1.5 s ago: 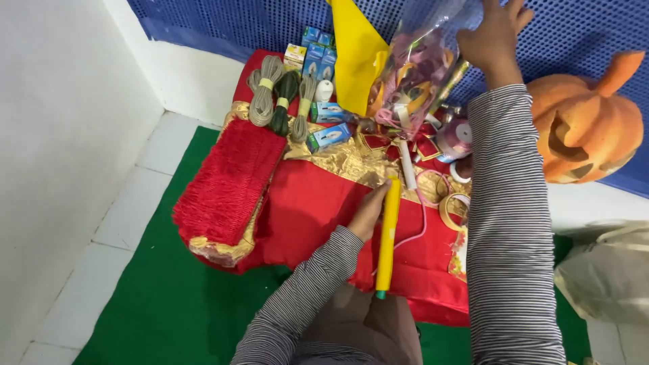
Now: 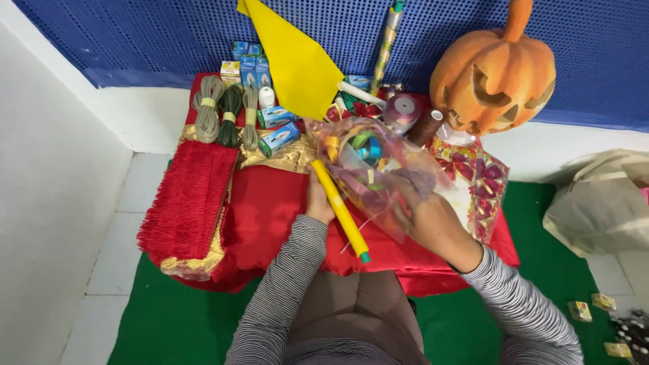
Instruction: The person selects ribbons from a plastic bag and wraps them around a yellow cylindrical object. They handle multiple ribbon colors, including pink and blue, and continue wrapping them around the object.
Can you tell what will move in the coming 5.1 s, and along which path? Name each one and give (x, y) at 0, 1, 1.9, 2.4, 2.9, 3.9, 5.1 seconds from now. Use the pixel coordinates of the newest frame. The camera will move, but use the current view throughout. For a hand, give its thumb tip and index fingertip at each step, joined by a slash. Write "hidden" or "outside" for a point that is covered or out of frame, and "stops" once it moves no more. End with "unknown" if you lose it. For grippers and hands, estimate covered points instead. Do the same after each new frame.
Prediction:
pink satin ribbon strip: hidden hidden hidden hidden hidden (415, 216) (492, 231)
left hand: (311, 161)/(334, 165) (317, 160)/(336, 167) (334, 159)/(336, 162) (320, 157)/(337, 160) (306, 152)/(337, 151) (304, 156)/(336, 152) (300, 155)/(330, 154)
right hand: (388, 201)/(381, 169) (378, 205)/(371, 175) (380, 215)/(383, 180) (378, 229)/(368, 206) (423, 222)/(412, 202) (407, 209)/(404, 201) (512, 228)/(520, 229)

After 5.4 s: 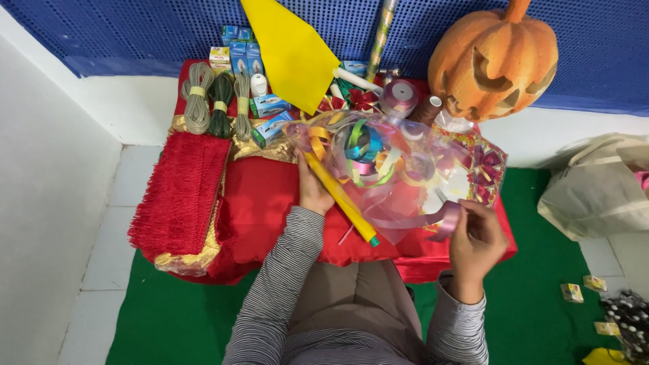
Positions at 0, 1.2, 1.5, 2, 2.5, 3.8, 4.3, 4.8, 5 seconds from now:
yellow wrapped stick with green tip: (341, 199) (343, 203) (343, 203) (340, 204) (342, 205) (345, 212) stops
clear plastic bag of ribbons: (375, 160) (364, 175) (375, 170) (380, 168) (389, 171) (389, 174) (393, 175) (387, 172) (387, 171)
left hand: (298, 149)/(326, 148) (311, 152)/(336, 152) (306, 155)/(341, 150) (304, 151)/(340, 141) (326, 156)/(341, 143) (338, 161)/(362, 153) stops
right hand: (462, 206)/(464, 202) (359, 209)/(361, 164) (362, 189)/(378, 163) (367, 187)/(388, 177) (403, 203)/(427, 167) (407, 191)/(411, 189) (425, 221)/(426, 216) (400, 216)/(406, 214) (396, 209)/(393, 199)

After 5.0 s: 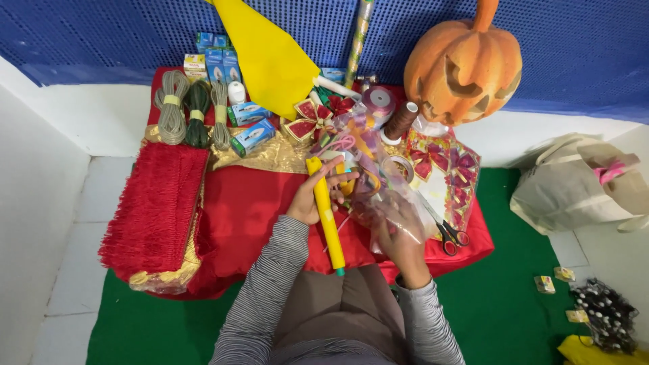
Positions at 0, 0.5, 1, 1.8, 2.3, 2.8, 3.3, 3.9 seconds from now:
yellow wrapped stick with green tip: (328, 216) (327, 216) (326, 214) (326, 208) (370, 166) (367, 159) (362, 160) (353, 172)
clear plastic bag of ribbons: (367, 175) (367, 176) (367, 177) (366, 181) (363, 179) (362, 180) (357, 179) (343, 163)
pink satin ribbon strip: hidden hidden hidden (413, 224) (402, 210) (420, 215) (425, 222) (568, 329)
left hand: (322, 167)/(340, 158) (322, 168)/(340, 157) (322, 164)/(341, 157) (345, 165)/(358, 155) (385, 172)/(373, 150) (379, 166)/(366, 148) (374, 163)/(366, 151) (366, 176)/(352, 155)
right hand: (377, 212)/(374, 203) (389, 220)/(385, 202) (426, 249)/(422, 227) (413, 236)/(415, 220) (412, 233)/(411, 226) (440, 240)/(438, 238) (463, 261)/(457, 257) (625, 351)/(606, 338)

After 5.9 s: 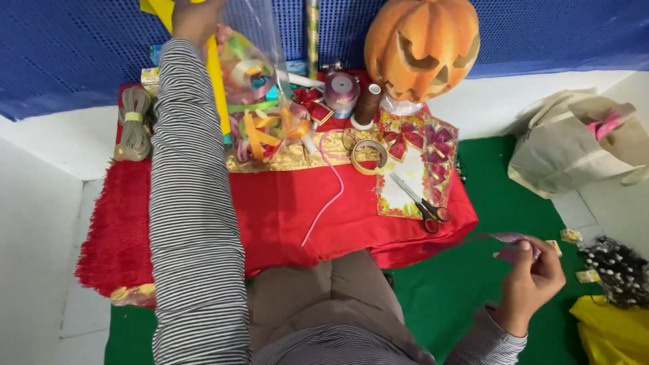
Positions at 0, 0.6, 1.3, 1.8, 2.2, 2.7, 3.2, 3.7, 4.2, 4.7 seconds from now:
yellow wrapped stick with green tip: hidden (147, 85) (302, 278) (332, 281) (330, 264) (349, 267) (344, 263) (343, 272) (349, 274) (348, 275)
pink satin ribbon strip: (509, 244) (492, 239) (435, 228) (367, 261) (359, 267) (372, 266) (367, 265) (371, 262) stops
small beige piece of tape: hidden hidden hidden (361, 239) (361, 237) (366, 245) (372, 253) (368, 251) hidden hidden
right hand: (527, 242)/(518, 240) (501, 235)/(493, 235) (447, 243)/(437, 227) (403, 285)/(381, 282) (387, 279)/(372, 275) (378, 261)/(377, 259) stops

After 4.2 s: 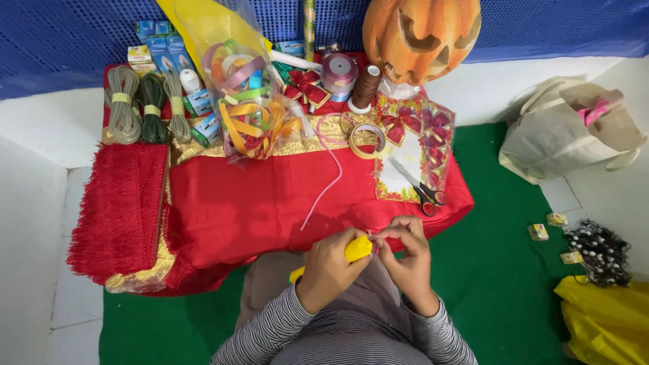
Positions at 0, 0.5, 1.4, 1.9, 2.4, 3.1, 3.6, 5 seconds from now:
yellow wrapped stick with green tip: (351, 253) (349, 255) (350, 251) (345, 247) (349, 250) (345, 249) (342, 248) (321, 251)
pink satin ribbon strip: (373, 241) (374, 244) (371, 248) (363, 245) (367, 251) (363, 248) (361, 246) (340, 261)
small beige piece of tape: hidden hidden (379, 242) (393, 230) (375, 246) (366, 243) (366, 245) (377, 167)
left hand: (371, 253)/(364, 243) (369, 253)/(369, 240) (371, 255)/(368, 243) (366, 252)/(366, 231) (371, 256)/(371, 245) (366, 254)/(357, 245) (362, 252)/(353, 249) (342, 251)/(337, 243)
right hand: (378, 237)/(377, 235) (379, 238)/(377, 238) (386, 237)/(384, 242) (400, 231)/(397, 231) (383, 242)/(379, 244) (367, 247)/(370, 242) (364, 248)/(363, 243) (378, 177)/(380, 180)

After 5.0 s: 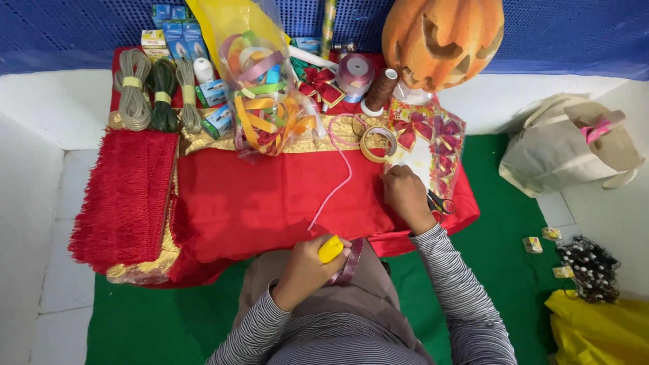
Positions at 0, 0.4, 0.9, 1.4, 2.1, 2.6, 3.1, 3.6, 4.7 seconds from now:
yellow wrapped stick with green tip: (329, 251) (320, 248) (304, 246) (304, 246) (302, 243) (335, 251) (321, 261) (322, 266) (319, 255)
pink satin ribbon strip: (348, 264) (349, 263) (346, 263) (346, 259) (341, 256) (364, 241) (372, 247) (378, 243) (367, 244)
small beige piece of tape: (385, 170) (384, 176) (382, 184) (383, 184) (359, 199) stops
left hand: (350, 253)/(345, 244) (344, 252)/(342, 244) (323, 248)/(323, 236) (320, 247)/(322, 230) (325, 239)/(313, 207) (357, 248)/(343, 215) (335, 230)/(329, 214) (337, 230)/(340, 227) (331, 215)/(327, 211)
right hand: (385, 180)/(387, 184) (388, 178)/(385, 173) (383, 193)/(383, 192) (383, 190)/(380, 182) (382, 203)/(372, 197) (371, 237)/(373, 238) (394, 235)/(397, 234) (396, 234)/(401, 234) (390, 233)/(396, 234)

